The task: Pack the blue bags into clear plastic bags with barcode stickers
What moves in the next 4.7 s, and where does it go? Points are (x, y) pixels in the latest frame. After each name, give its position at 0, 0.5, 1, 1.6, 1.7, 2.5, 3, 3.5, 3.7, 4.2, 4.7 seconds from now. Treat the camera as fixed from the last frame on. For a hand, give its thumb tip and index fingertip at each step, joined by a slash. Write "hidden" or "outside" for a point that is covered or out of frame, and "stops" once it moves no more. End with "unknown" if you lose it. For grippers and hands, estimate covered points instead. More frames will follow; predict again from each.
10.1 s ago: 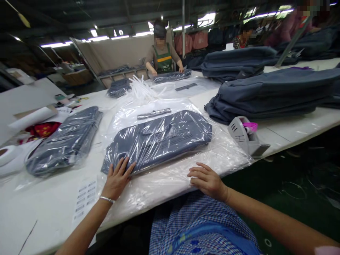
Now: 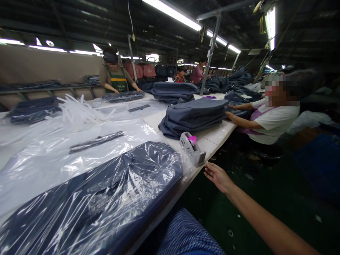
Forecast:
blue bag in clear plastic bag: hidden hidden (111, 210) (114, 208) (114, 206) (128, 194) (120, 200) (115, 198) (108, 186) (95, 197) (140, 183)
piece of clear tape: (204, 165) (214, 163) (160, 196) outside outside hidden hidden hidden hidden hidden hidden
right hand: (207, 164)/(206, 165) (216, 162)/(216, 163) (163, 196)/(162, 199) outside outside outside (148, 224)/(143, 231) unknown

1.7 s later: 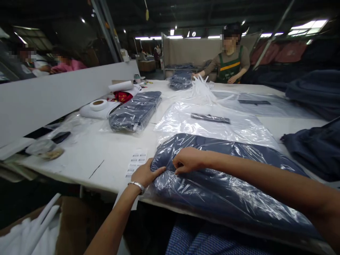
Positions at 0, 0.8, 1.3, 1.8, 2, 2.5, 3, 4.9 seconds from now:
blue bag in clear plastic bag: (226, 178) (235, 179) (238, 180) (234, 175) (259, 167) (246, 166) (251, 181) (237, 175)
sheet of barcode stickers: (135, 169) (135, 169) (135, 169) (135, 169) (135, 169) (135, 169) (135, 169) (144, 187)
left hand: (165, 168)/(157, 161) (163, 167)/(156, 161) (199, 186)/(198, 170) (209, 194)/(234, 180) (219, 178)/(233, 155) (211, 156)/(206, 151) (242, 203)/(242, 209) (141, 191)/(128, 179)
right hand: (177, 174)/(180, 170) (188, 185)/(186, 166) (269, 233)/(249, 226) unknown

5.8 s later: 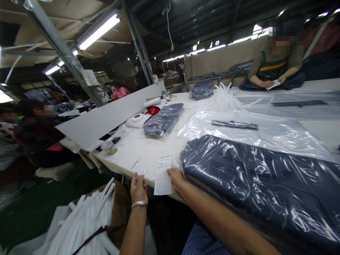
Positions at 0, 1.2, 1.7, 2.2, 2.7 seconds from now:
sheet of barcode stickers: (164, 171) (164, 162) stops
barcode sticker: (140, 175) (256, 182) (258, 160) (253, 163) (255, 163)
left hand: (143, 174)/(137, 172) (251, 178)/(238, 161) (259, 158)/(249, 148) (248, 161)/(249, 149) (250, 163)/(256, 154)
right hand: (166, 169)/(166, 170) (263, 185)/(257, 178) (265, 162)/(263, 163) (261, 166)/(259, 160) (260, 167)/(259, 162)

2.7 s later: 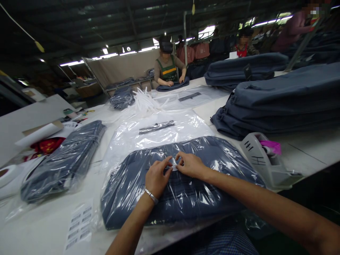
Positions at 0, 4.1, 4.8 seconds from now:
blue bag with hang tag: hidden (304, 78) (256, 118)
right hand: (178, 166)/(177, 160) (326, 79)/(334, 78) (311, 111)/(298, 107)

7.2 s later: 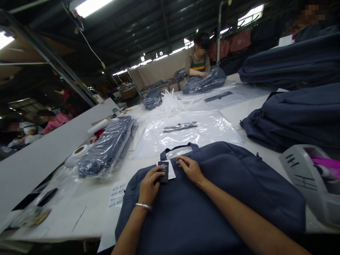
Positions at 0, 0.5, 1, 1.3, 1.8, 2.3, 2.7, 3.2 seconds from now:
blue bag with hang tag: (207, 198) (207, 198) (207, 198) (207, 198) (207, 198) (204, 198) (192, 204) (188, 199)
black hang tag: (164, 171) (167, 167) (160, 169) (166, 174) (167, 169) (170, 172) (171, 174) (169, 175)
left hand: (157, 180)/(163, 175) (167, 180)/(169, 172) (157, 174)/(155, 171) (169, 183)/(168, 182) (172, 184)/(173, 175) (174, 189)/(175, 176) (172, 189)/(175, 179) (189, 196)/(192, 185)
right hand: (179, 161)/(176, 158) (175, 168)/(172, 159) (176, 167)/(174, 156) (174, 172)/(171, 161) (173, 174)/(169, 171) (178, 151)/(175, 147) (184, 186)/(180, 183) (193, 208)/(189, 201)

